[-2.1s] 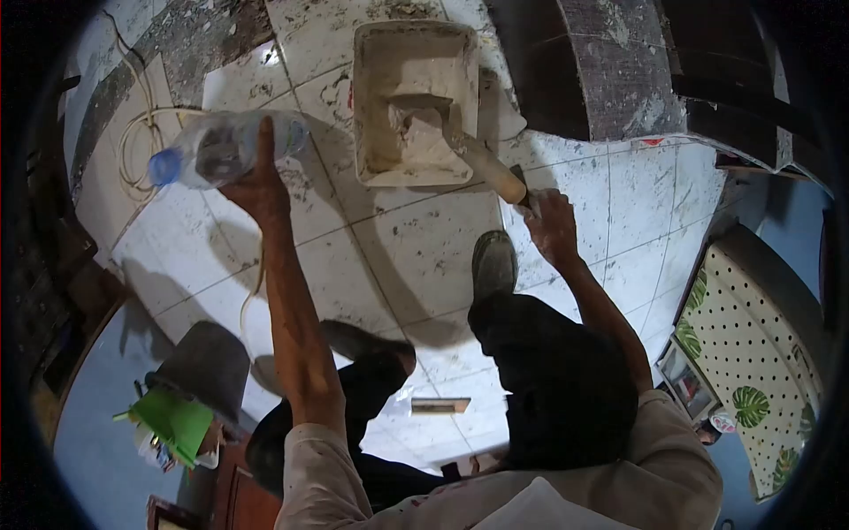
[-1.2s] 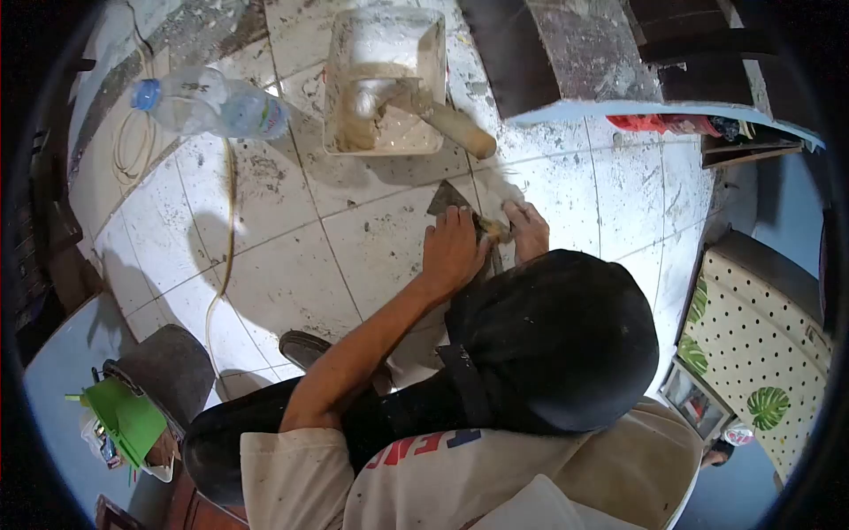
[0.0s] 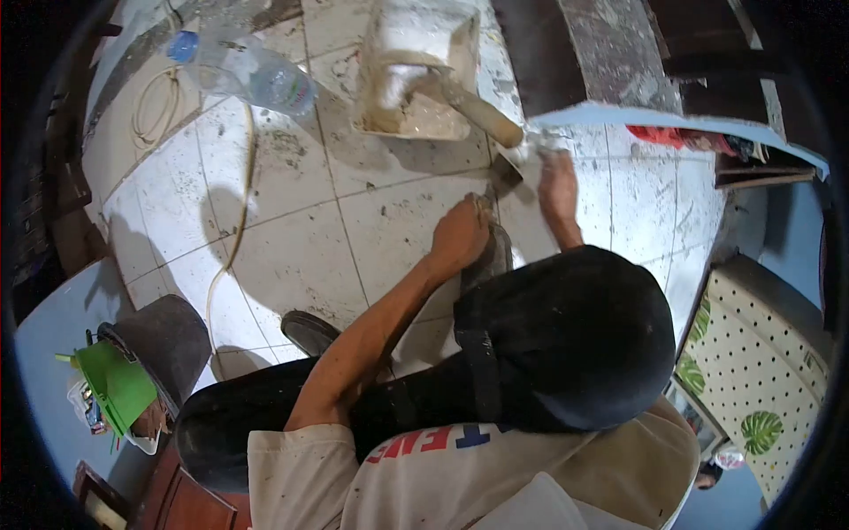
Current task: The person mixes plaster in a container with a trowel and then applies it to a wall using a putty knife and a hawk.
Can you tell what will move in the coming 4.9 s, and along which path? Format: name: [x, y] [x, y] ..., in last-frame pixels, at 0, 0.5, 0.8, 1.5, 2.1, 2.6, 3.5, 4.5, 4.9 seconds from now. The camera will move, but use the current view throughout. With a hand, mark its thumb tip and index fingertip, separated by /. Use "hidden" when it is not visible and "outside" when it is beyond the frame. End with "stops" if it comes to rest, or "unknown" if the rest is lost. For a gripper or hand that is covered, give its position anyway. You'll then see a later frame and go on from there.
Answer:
wooden-handled trowel: [459, 97] [459, 97] [459, 97] [459, 97] [450, 89] [467, 62] [459, 92] [437, 45] [460, 36]
metal putty knife: [497, 183] [514, 196] hidden hidden [297, 157] [344, 111] stops
small clear plastic wrapper: [544, 139] [552, 168] hidden hidden hidden hidden hidden hidden hidden
left hand: [483, 211]/[472, 202] [496, 220]/[492, 191] [505, 225]/[506, 204] [504, 223]/[501, 242] [318, 179]/[317, 203] [365, 126]/[356, 114] [362, 123]/[373, 126] [367, 126]/[378, 128] [370, 126]/[381, 126]
right hand: [547, 168]/[542, 149] [549, 180]/[547, 166] [534, 159]/[535, 146] [534, 148]/[532, 137] [464, 118]/[477, 84] [469, 98]/[463, 63] [491, 133]/[460, 105] [449, 76]/[440, 63] [484, 76]/[474, 60]

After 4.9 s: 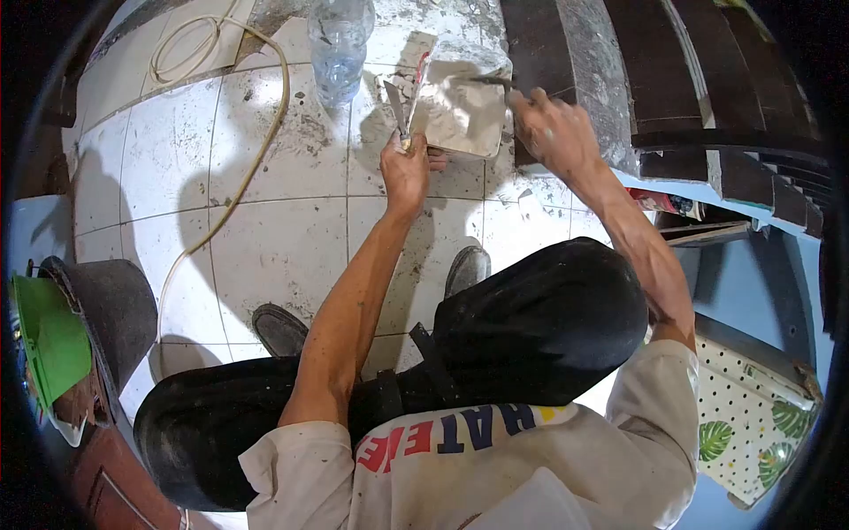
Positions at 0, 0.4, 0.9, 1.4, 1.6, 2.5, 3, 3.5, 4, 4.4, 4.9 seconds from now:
rectangular plastic plaster container: [459, 101] [468, 99] [465, 98] [463, 94] [467, 102] [469, 102] [474, 103] [476, 106] [470, 106] stops
wooden-handled trowel: [505, 87] [493, 121] [484, 75] [472, 79] [495, 106] [508, 94] [509, 141] [517, 135] [509, 107] [522, 130] [501, 113]
metal putty knife: [401, 117] [425, 119] [426, 125] [427, 126] [439, 139] [437, 134] [440, 132] [435, 136] [437, 135] [426, 133] [417, 132]
left hand: [423, 132]/[427, 137] [449, 137]/[448, 141] [442, 134]/[443, 138] [448, 134]/[448, 137] [461, 146]/[462, 149] [472, 142]/[461, 149] [470, 137]/[461, 141] [466, 146]/[458, 147] [466, 144]/[460, 146] [448, 143]/[442, 153] [420, 143]/[426, 151]
right hand: [530, 120]/[526, 107] [506, 151]/[504, 144] [496, 101]/[488, 89] [484, 110]/[479, 94] [503, 124]/[509, 117] [513, 122]/[513, 111] [516, 163]/[516, 160] [535, 157]/[530, 134] [513, 135]/[511, 116] [526, 155]/[531, 140] [515, 145]/[511, 126]

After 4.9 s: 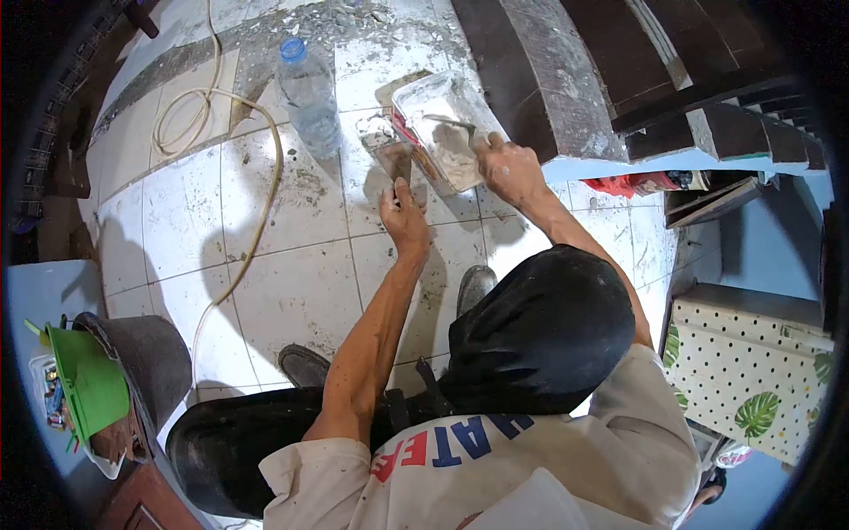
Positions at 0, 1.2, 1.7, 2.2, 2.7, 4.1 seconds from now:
left hand: [400, 178]/[410, 183] [249, 270]/[282, 256] outside outside outside outside
right hand: [491, 160]/[484, 143] [658, 214]/[647, 212] [748, 144]/[731, 136] outside outside unknown

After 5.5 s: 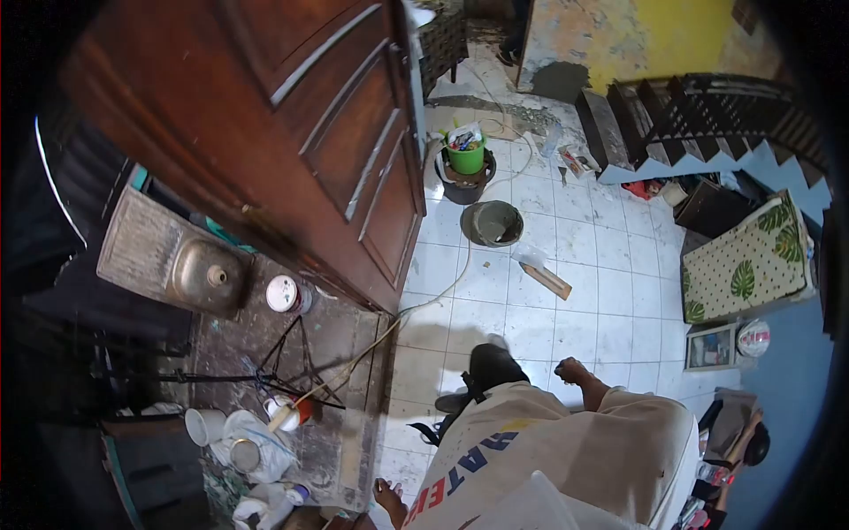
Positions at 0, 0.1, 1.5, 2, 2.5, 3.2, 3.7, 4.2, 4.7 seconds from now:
left hand: [380, 477]/[377, 477] [386, 470]/[384, 469] [487, 182]/[477, 185] [514, 167]/[504, 174] [525, 144]/[515, 150] [511, 134]/[503, 144] [600, 219]/[595, 231] [658, 247]/[657, 256] [680, 261]/[677, 266]
right hand: [553, 373]/[557, 373] [557, 369]/[561, 372] [587, 323]/[585, 327] [644, 185]/[641, 190] [633, 213]/[631, 220] [623, 156]/[622, 165] [626, 141]/[626, 146] [595, 135]/[593, 139] [585, 187]/[579, 190]

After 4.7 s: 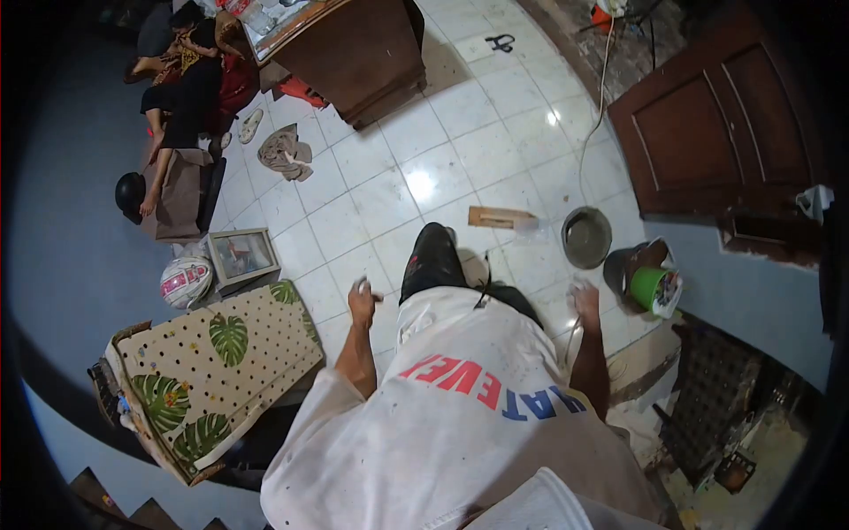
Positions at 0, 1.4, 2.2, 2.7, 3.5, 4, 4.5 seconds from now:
flat pink-and-white hawk sheet: hidden outside [560, 64] [651, 337] [473, 377] [538, 401] [558, 469]
left hand: [368, 282]/[366, 277] [377, 57]/[382, 65] [541, 49]/[548, 65] [637, 346]/[615, 342] [696, 352]/[700, 338] [675, 432]/[679, 424] [645, 490]/[646, 485]
right hand: [570, 285]/[570, 280] outside [591, 85]/[609, 60] [603, 341]/[631, 342] [478, 381]/[466, 375] [537, 402]/[533, 398] [557, 473]/[553, 467]

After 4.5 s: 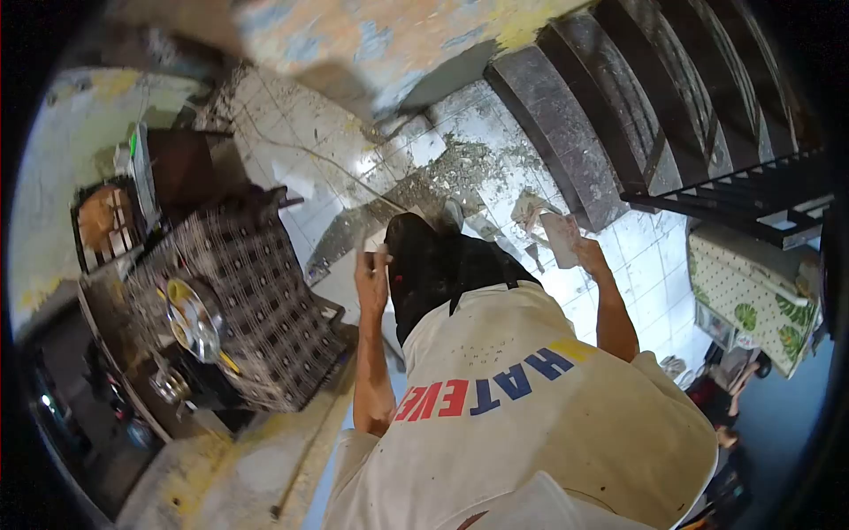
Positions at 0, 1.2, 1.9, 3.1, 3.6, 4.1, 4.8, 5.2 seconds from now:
rectangular plastic plaster container: [537, 220] [537, 220] [555, 238] [505, 170] [511, 175] stops
wooden-handled trowel: [565, 237] [565, 237] [565, 237] hidden [543, 182] [545, 185] [538, 191] [518, 187]
flat pink-and-white hawk sheet: [561, 238] [519, 183] [479, 127] [470, 120] [477, 128] [490, 138] [496, 133] [494, 141]
left hand: [384, 249]/[366, 233] [451, 165]/[451, 163] [471, 130]/[471, 128] [464, 125]/[465, 126] [469, 131]/[471, 131] [480, 137]/[481, 137] [486, 139]/[487, 131] [486, 138]/[487, 132]
right hand: [571, 245]/[570, 245] [528, 196]/[518, 196] [539, 242]/[541, 247] [524, 156]/[525, 149] [530, 180]/[533, 179] [535, 182]/[539, 178] [537, 195]/[539, 193] [519, 192]/[524, 193]

